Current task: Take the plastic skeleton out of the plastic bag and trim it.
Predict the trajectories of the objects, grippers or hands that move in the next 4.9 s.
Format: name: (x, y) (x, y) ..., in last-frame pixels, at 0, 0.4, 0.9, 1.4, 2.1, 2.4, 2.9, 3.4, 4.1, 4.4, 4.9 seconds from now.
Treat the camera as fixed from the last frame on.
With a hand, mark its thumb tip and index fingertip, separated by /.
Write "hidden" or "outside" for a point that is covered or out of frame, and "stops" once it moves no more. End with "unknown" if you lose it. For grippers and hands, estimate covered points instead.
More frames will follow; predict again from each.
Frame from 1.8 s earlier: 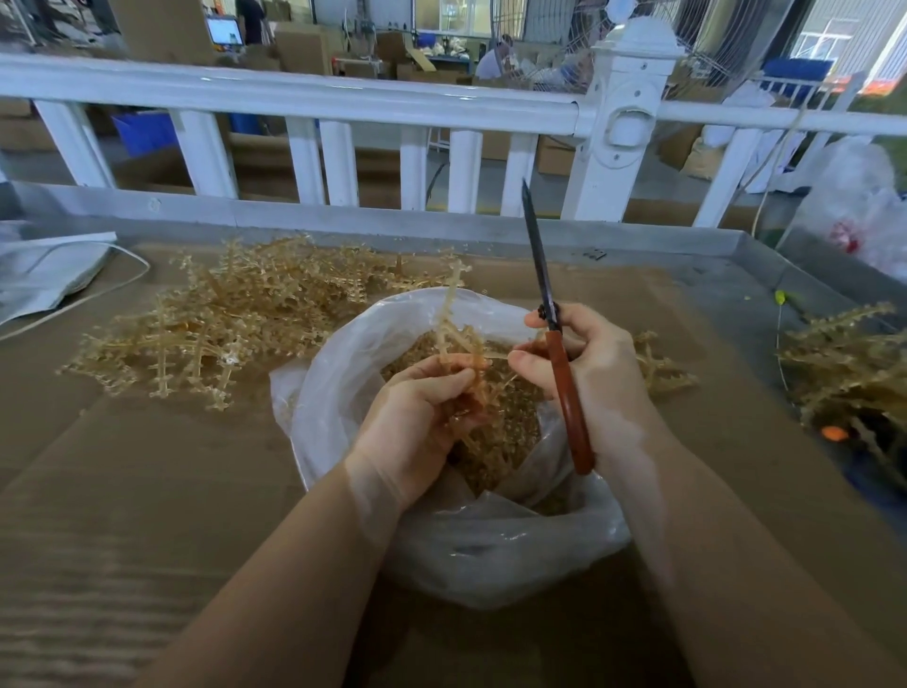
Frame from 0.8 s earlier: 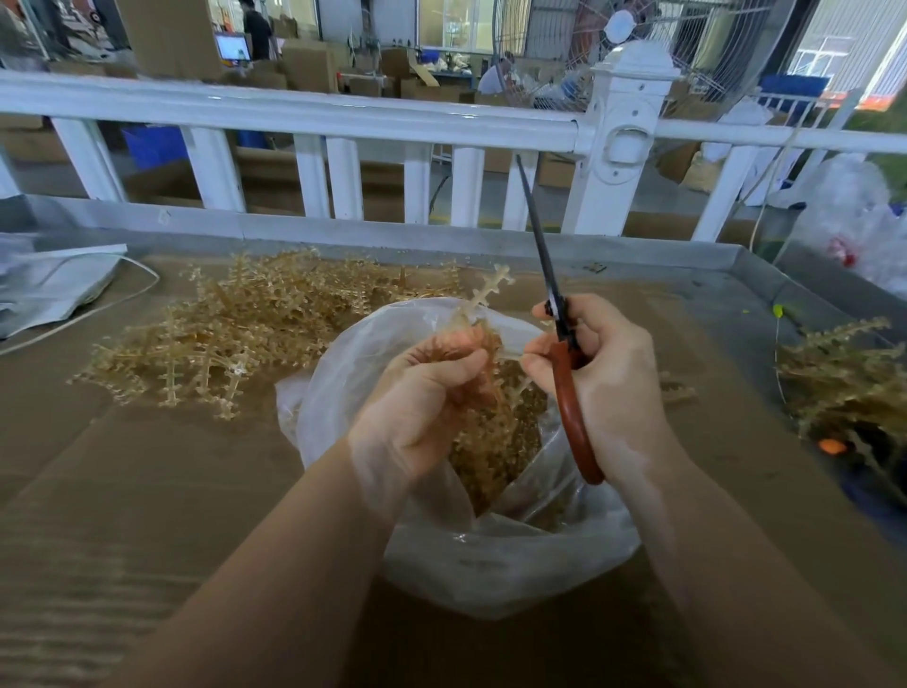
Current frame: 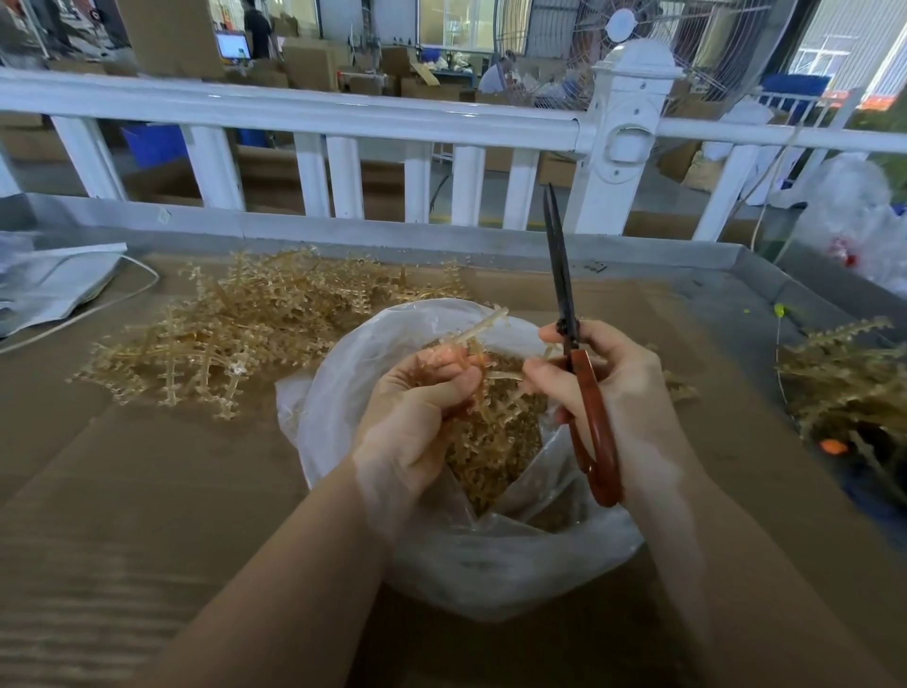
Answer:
red-handled scissors: (572, 345) (571, 375) (562, 395) (535, 430) (523, 436) (520, 440) (513, 431) (516, 432) (527, 446) stops
golden plastic branch skeleton: (489, 383) (483, 386) (476, 386) (465, 394) (458, 403) (458, 406) (461, 400) (462, 400) (461, 414) stops
left hand: (489, 384)/(471, 367) (469, 379)/(459, 349) (463, 375)/(453, 352) (460, 371)/(454, 346) (456, 375)/(452, 364) (458, 376)/(457, 360) (462, 373)/(462, 359) (459, 368)/(461, 356) (452, 348)/(430, 342) (410, 349)/(416, 348) (442, 358)/(434, 358)
right hand: (524, 360)/(536, 334) (525, 358)/(527, 370) (517, 376)/(530, 397) (496, 407)/(520, 427) (474, 422)/(514, 438) (472, 425)/(510, 437) (486, 418)/(514, 443) (488, 421)/(514, 441) (506, 440)/(525, 447) (501, 442)/(519, 453) (498, 441)/(506, 443)

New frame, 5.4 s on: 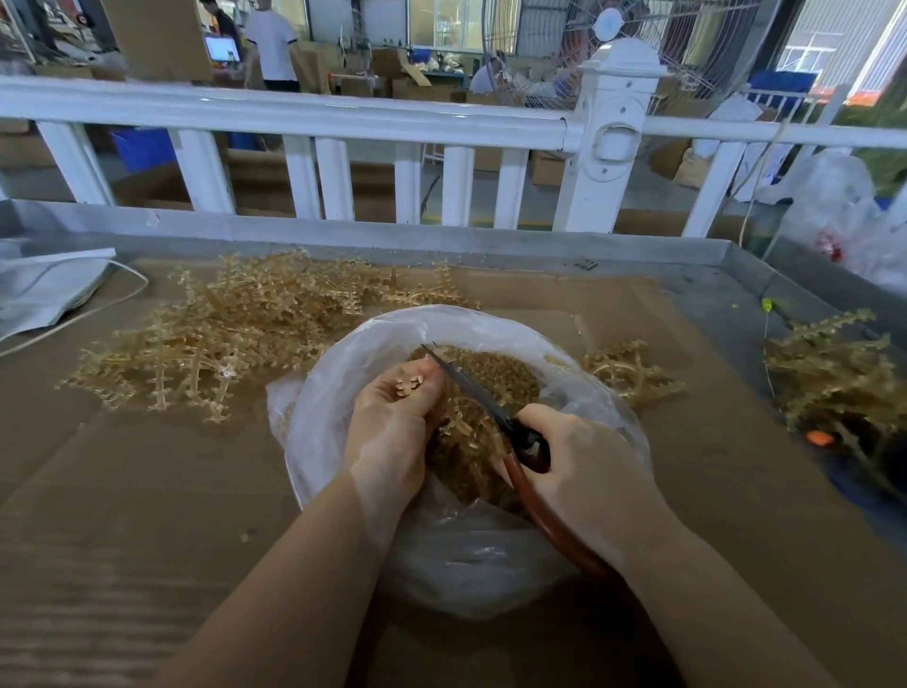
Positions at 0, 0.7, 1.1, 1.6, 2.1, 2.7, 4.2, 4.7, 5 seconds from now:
red-handled scissors: (517, 443) (506, 435) (504, 436) (501, 434) (499, 433) (497, 428) (502, 435) (507, 437) (510, 436)
left hand: (445, 374)/(446, 365) (449, 377)/(444, 367) (446, 372)/(454, 365) (440, 369)/(447, 362) (439, 375)/(446, 359) (445, 367)/(447, 366) (435, 375)/(436, 349) (440, 373)/(449, 354) (445, 377)/(447, 358)
right hand: (490, 442)/(499, 443) (463, 436)/(496, 442) (469, 435)/(491, 430) (462, 437)/(491, 433) (459, 436)/(489, 429) (453, 428)/(487, 439) (459, 432)/(486, 428) (462, 436)/(488, 433) (468, 434)/(492, 433)

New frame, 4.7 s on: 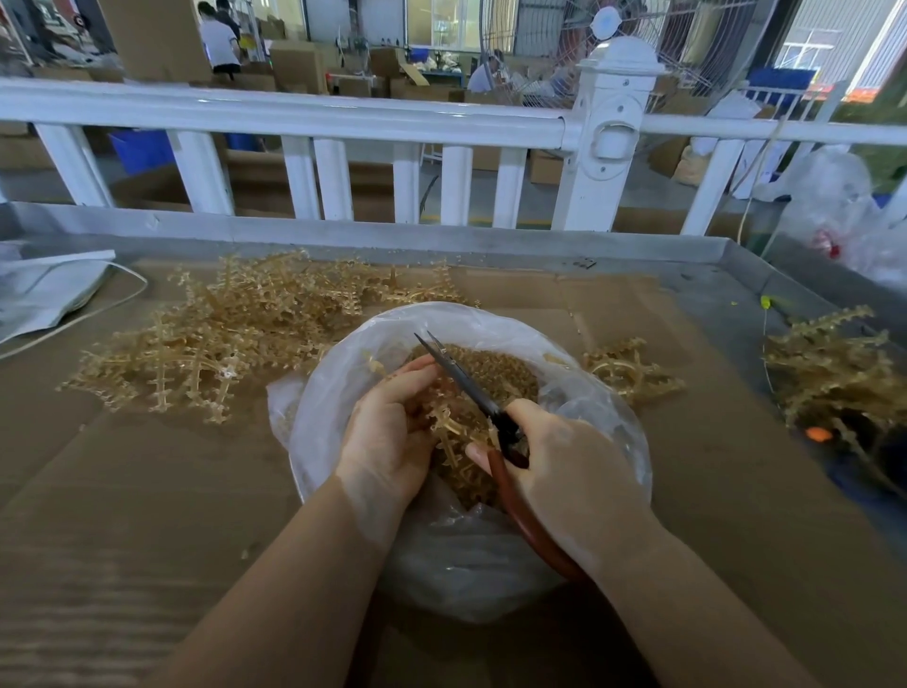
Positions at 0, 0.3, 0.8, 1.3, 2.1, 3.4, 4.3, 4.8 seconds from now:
red-handled scissors: (507, 436) (510, 435) (514, 438) (507, 437) (507, 440) (517, 432) (578, 352) (574, 345)
golden plastic branch skeleton: (444, 420) (448, 419) (447, 420) (442, 422) (445, 427) (453, 428) (470, 416) (476, 405)
left hand: (440, 372)/(449, 353) (445, 376)/(447, 358) (443, 377)/(442, 358) (436, 372)/(443, 353) (441, 377)/(443, 353) (442, 382)/(448, 357) (435, 368)/(443, 353) (466, 405)/(443, 350)
right hand: (462, 435)/(488, 431) (468, 433)/(492, 432) (469, 438)/(498, 432) (462, 439)/(492, 433) (465, 445)/(491, 434) (476, 461)/(498, 445) (526, 381)/(544, 345) (523, 368)/(552, 337)

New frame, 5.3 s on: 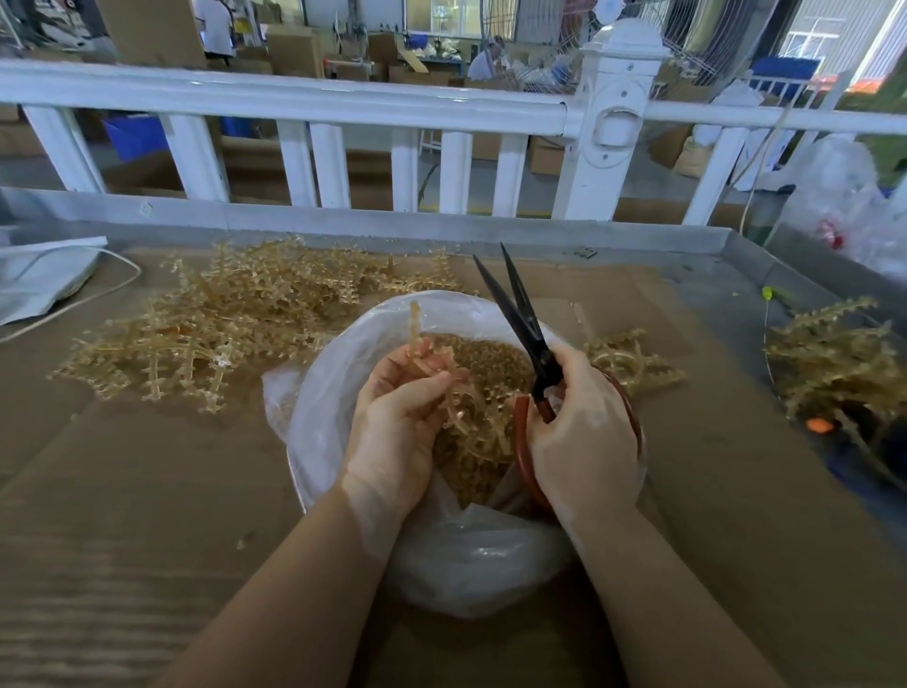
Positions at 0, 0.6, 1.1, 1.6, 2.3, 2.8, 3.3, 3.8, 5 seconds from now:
red-handled scissors: (546, 369) (555, 366) (539, 377) (611, 339) (576, 335) (555, 374) (551, 399) (557, 404) (558, 409)
golden plastic branch skeleton: (462, 392) (482, 392) (489, 379) (520, 356) (499, 364) (465, 372) (455, 387) (455, 386) (449, 374)
left hand: (452, 382)/(442, 343) (483, 392)/(461, 366) (471, 399)/(463, 342) (480, 341)/(478, 330) (516, 353)/(507, 338) (462, 343)/(460, 332) (459, 353)/(457, 353) (459, 350)/(453, 352) (440, 340)/(437, 352)
right hand: (524, 390)/(546, 343) (519, 381)/(546, 346) (525, 387)/(530, 359) (563, 342)/(575, 318) (526, 342)/(539, 317) (515, 374)/(521, 371) (510, 404)/(523, 397) (516, 414)/(528, 400) (514, 418)/(535, 407)

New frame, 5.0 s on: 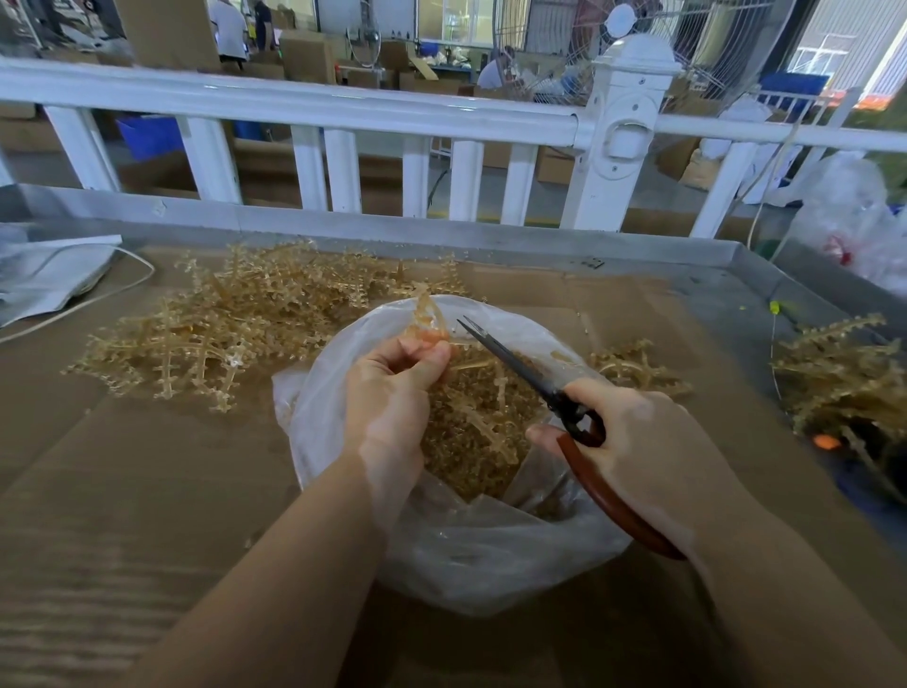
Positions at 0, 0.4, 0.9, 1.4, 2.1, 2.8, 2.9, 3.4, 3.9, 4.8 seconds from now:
red-handled scissors: (567, 418) (568, 415) (566, 419) (570, 420) (570, 423) (564, 437) (562, 440) stops
golden plastic branch skeleton: (459, 380) (460, 383) (463, 388) (465, 393) (465, 397) (457, 412) (456, 415) stops
left hand: (450, 347)/(448, 358) (446, 350)/(439, 360) (453, 353)/(457, 357) (454, 353)/(451, 353) (458, 358)/(460, 363) (456, 368)/(464, 369) (453, 370)/(462, 373) (455, 373)/(462, 378) (457, 375)/(466, 381) (452, 372)/(450, 375)
right hand: (523, 426)/(543, 416) (523, 424)/(544, 410) (522, 427)/(541, 421) (534, 416)/(542, 433) (526, 424)/(549, 432) (515, 443)/(545, 445) (512, 451)/(550, 454) (509, 458)/(532, 445) (513, 459)/(534, 439) (517, 456)/(530, 446)

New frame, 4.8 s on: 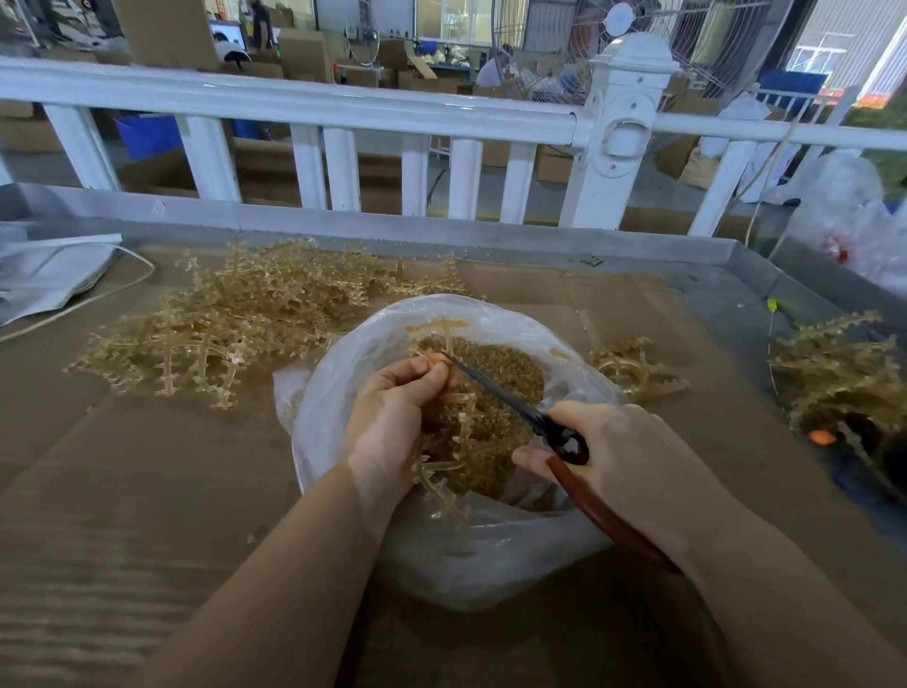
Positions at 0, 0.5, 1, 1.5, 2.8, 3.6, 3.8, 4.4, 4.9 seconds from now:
red-handled scissors: (556, 438) (558, 441) (554, 440) (550, 446) (533, 438) (516, 357) (516, 359) (530, 358) (526, 332)
golden plastic branch skeleton: (452, 417) (454, 418) (453, 419) (450, 419) (450, 424) (463, 424) (465, 426) stops
left hand: (452, 369)/(449, 372) (451, 371)/(451, 372) (449, 369)/(452, 368) (443, 363)/(451, 369) (449, 371)/(455, 375) (477, 386)/(479, 386) (481, 393)/(480, 390) (473, 391)/(475, 393) (481, 391)/(484, 393)
right hand: (516, 451)/(529, 441) (525, 456)/(529, 437) (521, 455)/(527, 442) (519, 449)/(539, 463) (493, 446)/(519, 443) (479, 367)/(488, 344) (485, 372)/(494, 340) (517, 352)/(516, 338) (496, 343)/(500, 324)

